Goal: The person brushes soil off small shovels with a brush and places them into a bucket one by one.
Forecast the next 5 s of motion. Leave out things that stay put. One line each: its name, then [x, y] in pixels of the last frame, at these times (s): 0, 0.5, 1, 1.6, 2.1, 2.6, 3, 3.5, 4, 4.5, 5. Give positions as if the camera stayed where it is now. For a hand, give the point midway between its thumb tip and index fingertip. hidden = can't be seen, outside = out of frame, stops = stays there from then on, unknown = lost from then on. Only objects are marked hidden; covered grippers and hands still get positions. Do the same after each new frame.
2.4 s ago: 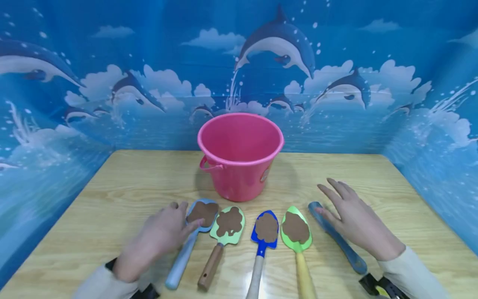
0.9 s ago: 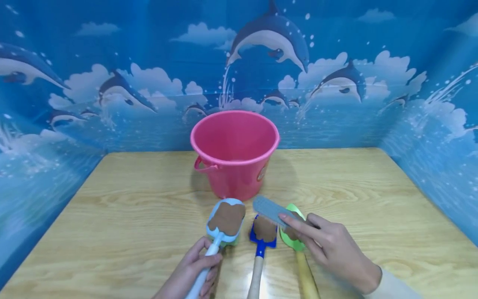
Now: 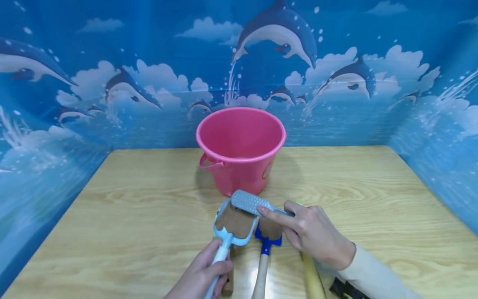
light blue plastic shovel: [228, 238] [225, 235] [224, 233] [228, 239] [225, 240] [224, 244] [228, 238] [228, 240] [224, 238] [219, 246] [222, 238]
gray-blue scrub brush: [267, 208] [271, 200] [272, 203] [272, 201] [253, 229] [249, 233] [259, 217] [253, 226] [258, 205] [246, 237] [250, 225]
brown soil clump: [235, 221] [234, 215] [231, 212] [238, 219] [237, 208] [239, 211] [234, 225] [239, 207] [234, 217] [233, 212] [236, 204]
right hand: [272, 217] [273, 208] [272, 205] [273, 208] [255, 236] [252, 239] [257, 225] [253, 234] [261, 217] [250, 244] [252, 232]

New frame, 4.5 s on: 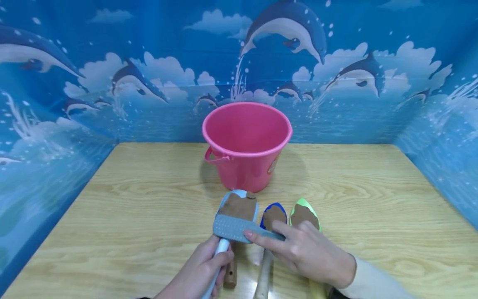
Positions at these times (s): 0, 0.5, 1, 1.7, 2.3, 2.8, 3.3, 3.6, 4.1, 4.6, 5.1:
light blue plastic shovel: [225, 241] [228, 232] [228, 233] [232, 234] [231, 233] [230, 232] [229, 232] [226, 228] [233, 236] [228, 229] [225, 228]
gray-blue scrub brush: [253, 232] [258, 220] [257, 222] [259, 219] [266, 206] [268, 202] [261, 210] [268, 203] [270, 201] [276, 201] [270, 202]
brown soil clump: [239, 208] [242, 200] [243, 201] [246, 201] [243, 214] [244, 211] [251, 195] [238, 207] [249, 215] [241, 206] [240, 209]
right hand: [256, 239] [259, 227] [257, 230] [259, 228] [269, 214] [273, 209] [264, 219] [271, 214] [274, 211] [278, 210] [274, 211]

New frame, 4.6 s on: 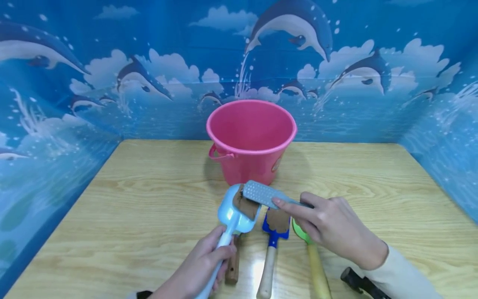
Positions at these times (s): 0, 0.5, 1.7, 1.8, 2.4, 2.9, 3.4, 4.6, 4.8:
light blue plastic shovel: [232, 227] [229, 225] [226, 222] [226, 223] [228, 224] [223, 220] [222, 221] [202, 224] [197, 225]
gray-blue scrub brush: [280, 199] [275, 200] [280, 197] [280, 194] [278, 200] [287, 190] [273, 200] [244, 193] [236, 193]
brown soil clump: [245, 203] [244, 206] [240, 199] [242, 199] [245, 205] [241, 196] [238, 202] [216, 200] [210, 200]
left hand: [237, 249] [235, 247] [232, 243] [233, 244] [233, 247] [228, 240] [228, 242] [210, 245] [206, 244]
right hand: [283, 209] [278, 210] [281, 206] [282, 204] [282, 209] [290, 201] [277, 208] [248, 204] [240, 203]

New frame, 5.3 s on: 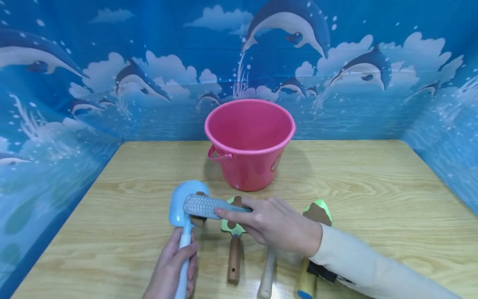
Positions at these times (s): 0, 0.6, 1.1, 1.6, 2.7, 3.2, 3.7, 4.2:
gray-blue scrub brush: [222, 208] [213, 190] [219, 173] [213, 193] [203, 197] [204, 204] [203, 200] [207, 203]
brown soil clump: [199, 218] [188, 203] [195, 180] [214, 181] stops
right hand: [224, 219] [217, 200] [219, 184] [216, 205] [206, 203] [209, 210] [209, 200] [210, 208]

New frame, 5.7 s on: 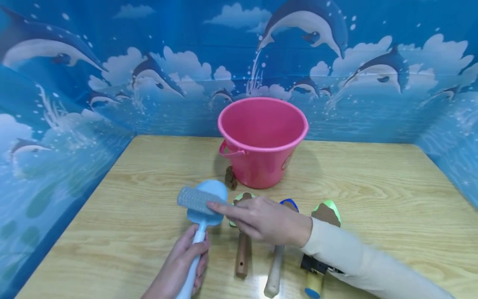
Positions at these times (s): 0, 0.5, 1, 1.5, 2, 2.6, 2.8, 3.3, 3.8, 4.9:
gray-blue scrub brush: [214, 205] [224, 185] [214, 217] [227, 182] [222, 207] [238, 172] [219, 214] [242, 185] [224, 216] [255, 170]
left hand: [211, 242] [213, 246] [212, 244] [214, 245] [212, 246] [210, 246] [210, 243] [211, 249] [213, 247] [204, 228]
right hand: [221, 211] [229, 195] [222, 221] [229, 194] [228, 217] [239, 186] [226, 220] [246, 198] [232, 223] [259, 181]

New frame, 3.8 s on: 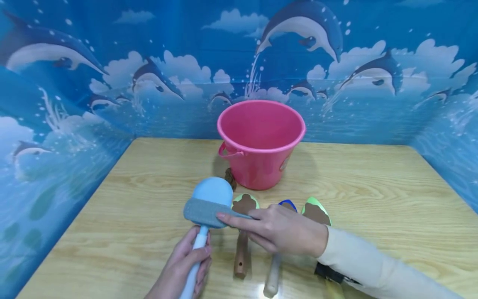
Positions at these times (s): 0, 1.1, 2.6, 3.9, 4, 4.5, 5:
gray-blue scrub brush: [223, 216] [254, 171] [221, 227] [234, 198] [241, 185] [211, 221] [236, 174]
left hand: [212, 247] [203, 228] [206, 246] [200, 248] [199, 247] [210, 241] [210, 244]
right hand: [231, 222] [257, 182] [232, 231] [240, 208] [245, 195] [219, 228] [237, 186]

